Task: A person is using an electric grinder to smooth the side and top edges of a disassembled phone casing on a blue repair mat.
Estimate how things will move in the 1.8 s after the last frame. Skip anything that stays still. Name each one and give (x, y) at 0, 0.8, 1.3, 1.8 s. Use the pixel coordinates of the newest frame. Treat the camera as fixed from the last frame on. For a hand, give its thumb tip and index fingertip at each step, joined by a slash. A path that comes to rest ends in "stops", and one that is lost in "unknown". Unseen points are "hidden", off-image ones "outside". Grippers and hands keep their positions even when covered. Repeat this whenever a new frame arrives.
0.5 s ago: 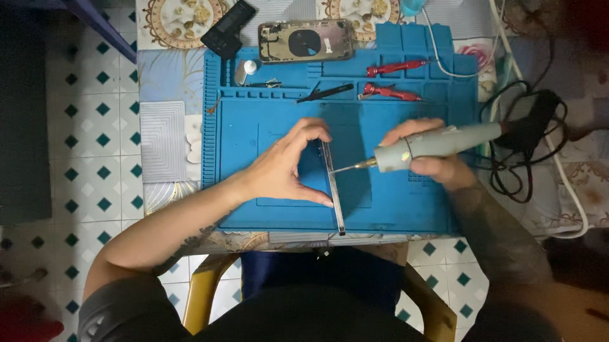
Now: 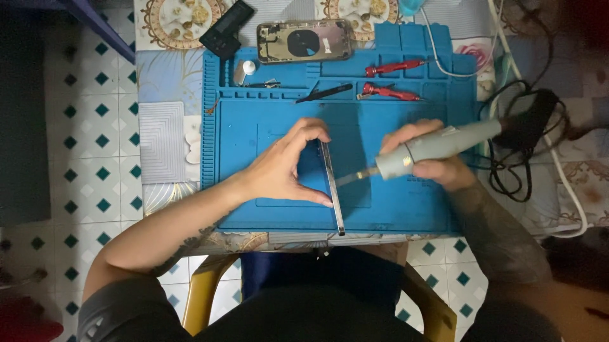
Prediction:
left hand: (332, 206)/(331, 139) (334, 198)/(320, 142) stops

